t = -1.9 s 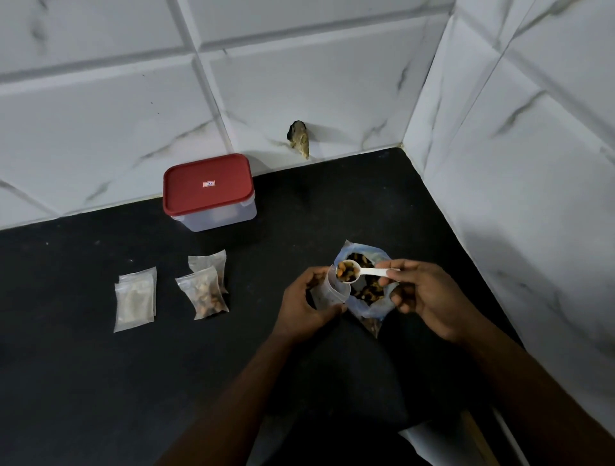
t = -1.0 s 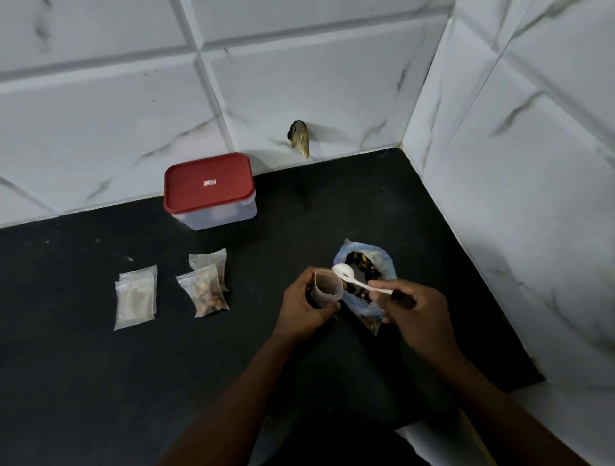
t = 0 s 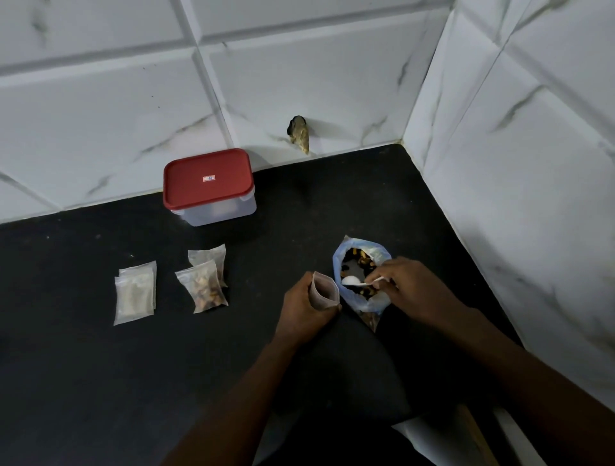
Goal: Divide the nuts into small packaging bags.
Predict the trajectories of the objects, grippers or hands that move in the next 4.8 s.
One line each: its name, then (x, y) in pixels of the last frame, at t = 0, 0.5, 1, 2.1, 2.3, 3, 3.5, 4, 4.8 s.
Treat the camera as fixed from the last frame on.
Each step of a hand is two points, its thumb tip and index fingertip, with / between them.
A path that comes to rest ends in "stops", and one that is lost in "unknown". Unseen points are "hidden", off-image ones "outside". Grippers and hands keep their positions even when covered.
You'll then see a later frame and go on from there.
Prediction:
white plastic measuring spoon: (363, 283) (376, 276) (378, 282) (374, 283) (372, 280) (377, 261) (367, 274) (363, 277) (372, 268)
left hand: (340, 307)/(329, 284) (354, 306)/(334, 287) (351, 304)/(335, 289) (352, 305)/(336, 288) (351, 305)/(335, 287) (353, 307)/(334, 286) (351, 304)/(334, 283) (349, 308)/(337, 289) (344, 308)/(331, 282)
right hand: (376, 284)/(366, 280) (377, 272)/(370, 266) (384, 266)/(376, 274) (371, 269)/(372, 267) (380, 263)/(372, 273) (382, 264)/(374, 256) (370, 276)/(365, 268) (373, 278)/(366, 273) (390, 273)/(380, 269)

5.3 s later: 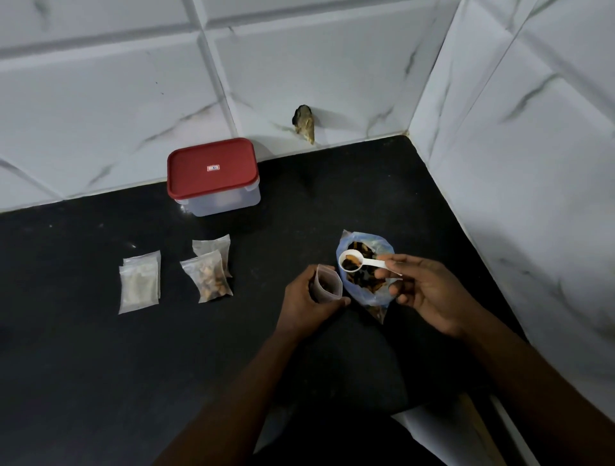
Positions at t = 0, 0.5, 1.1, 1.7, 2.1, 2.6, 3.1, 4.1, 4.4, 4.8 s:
white plastic measuring spoon: (365, 261) (342, 289) (373, 263) (368, 274) (376, 270) (365, 275) (367, 276) (346, 285) (340, 297) (346, 293)
left hand: (347, 300)/(334, 270) (346, 302)/(337, 276) (349, 304)/(338, 272) (346, 305)/(337, 281) (348, 300)/(341, 281) (344, 294)/(338, 284) (341, 296)/(338, 285) (348, 306)/(337, 276) (347, 303)/(337, 283) (346, 308)/(337, 281)
right hand: (388, 265)/(376, 261) (361, 299)/(349, 289) (390, 272)/(384, 265) (375, 275)/(366, 273) (381, 272)/(375, 265) (377, 272)/(369, 270) (381, 273)/(371, 272) (362, 288)/(355, 282) (352, 305)/(343, 296) (358, 302)/(352, 291)

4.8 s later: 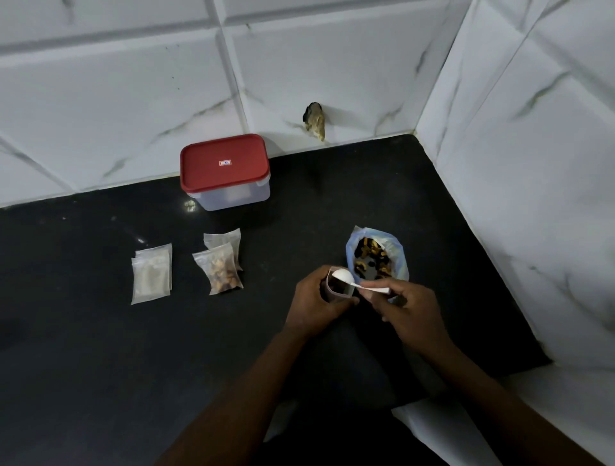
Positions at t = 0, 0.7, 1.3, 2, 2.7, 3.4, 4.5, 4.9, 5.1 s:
white plastic measuring spoon: (357, 285) (392, 256) (371, 273) (378, 267) (318, 300) (378, 270) (376, 279) stops
small clear zip bag: (337, 285) (336, 286) (342, 286) (336, 287) (308, 298) (277, 305) (268, 310) stops
left hand: (355, 301)/(347, 274) (350, 301)/(342, 275) (353, 302)/(347, 280) (350, 301)/(344, 279) (324, 311)/(315, 288) (295, 316)/(284, 299) (292, 327)/(276, 306) (286, 327)/(264, 303) (268, 309)/(268, 305)
right hand: (369, 294)/(363, 283) (397, 260)/(395, 255) (379, 268)/(374, 268) (392, 268)/(384, 264) (328, 311)/(320, 300) (382, 275)/(379, 268) (268, 310)/(278, 293) (275, 319)/(271, 303) (284, 307)/(275, 293)

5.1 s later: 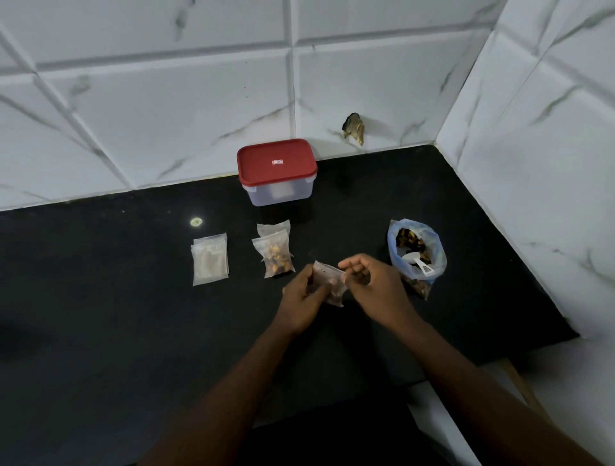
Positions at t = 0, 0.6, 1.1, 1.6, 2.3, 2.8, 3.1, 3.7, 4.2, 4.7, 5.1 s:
small clear zip bag: (330, 283) (320, 282) (302, 285) (282, 275) (279, 267) stops
small clear zip bag: (209, 262) (209, 262) (209, 262) (209, 262) (209, 262) (209, 262) (209, 262) (207, 257) (211, 241) (335, 238) (385, 244)
left hand: (330, 282)/(329, 279) (309, 269)/(318, 273) (287, 277)/(294, 277) (265, 269)/(270, 268) (260, 258)/(263, 257) (231, 251)/(226, 247) (226, 259)/(194, 253) (226, 264)/(190, 256) (237, 254)/(197, 228) (342, 263)/(324, 217) (401, 261)/(386, 224)
right hand: (346, 278)/(339, 266) (325, 279)/(324, 259) (306, 272)/(309, 264) (296, 264)/(303, 255) (293, 253)/(294, 242) (259, 239)/(253, 232) (228, 244)/(221, 236) (214, 249)/(210, 242) (211, 226)/(213, 228) (335, 228)/(332, 219) (394, 236)/(400, 230)

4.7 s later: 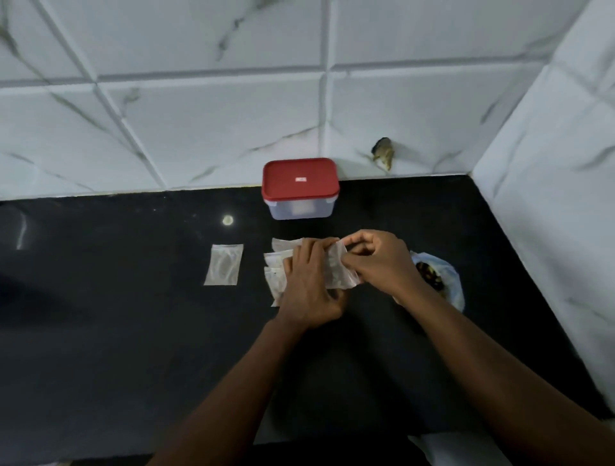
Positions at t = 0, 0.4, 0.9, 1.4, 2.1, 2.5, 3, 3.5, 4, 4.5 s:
white plastic measuring spoon: (432, 303) (432, 303) (432, 303) (432, 303) (432, 303) (432, 303) (429, 300) (429, 299) (436, 276) (430, 274)
small clear zip bag: (341, 267) (394, 280) (408, 279) (413, 277) (407, 277) (398, 273) (401, 283) (403, 287) (405, 287) (410, 285)
left hand: (346, 293)/(333, 243) (408, 301)/(397, 259) (429, 296)/(420, 271) (426, 293)/(418, 265) (428, 287)/(415, 269) (423, 286)/(406, 267) (425, 297)/(405, 278) (421, 302)/(407, 278) (425, 301)/(409, 274) (433, 298)/(412, 269)
right hand: (342, 257)/(341, 247) (404, 273)/(412, 267) (405, 275)/(416, 260) (415, 275)/(424, 256) (411, 276)/(412, 262) (438, 271)/(442, 270) (423, 302)/(444, 303) (427, 299)/(443, 301) (443, 284)/(444, 276) (438, 279)/(438, 284)

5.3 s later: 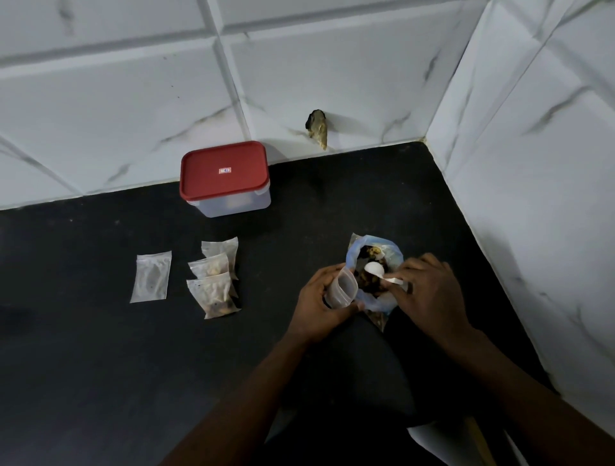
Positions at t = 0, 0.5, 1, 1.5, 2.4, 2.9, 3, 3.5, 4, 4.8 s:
white plastic measuring spoon: (384, 276) (389, 273) (383, 272) (384, 267) (373, 285) (372, 279) (370, 280) (373, 272) (377, 269) (348, 290)
small clear zip bag: (341, 289) (341, 291) (339, 293) (335, 296) (338, 302) (340, 304) (340, 304) (339, 302) (334, 302) (332, 292)
left hand: (363, 300)/(346, 266) (362, 302)/(345, 266) (361, 304)/(342, 268) (358, 307)/(340, 275) (356, 317)/(343, 275) (354, 318)/(346, 277) (355, 319)/(347, 277) (355, 320)/(347, 277) (358, 319)/(341, 276) (349, 307)/(340, 271)
right hand: (392, 285)/(391, 278) (389, 279)/(392, 274) (388, 275)/(391, 271) (390, 272)/(394, 270) (375, 289)/(372, 285) (384, 277)/(379, 276) (380, 278)/(376, 276) (382, 273)/(377, 272) (389, 270)/(383, 267) (355, 292)/(351, 285)

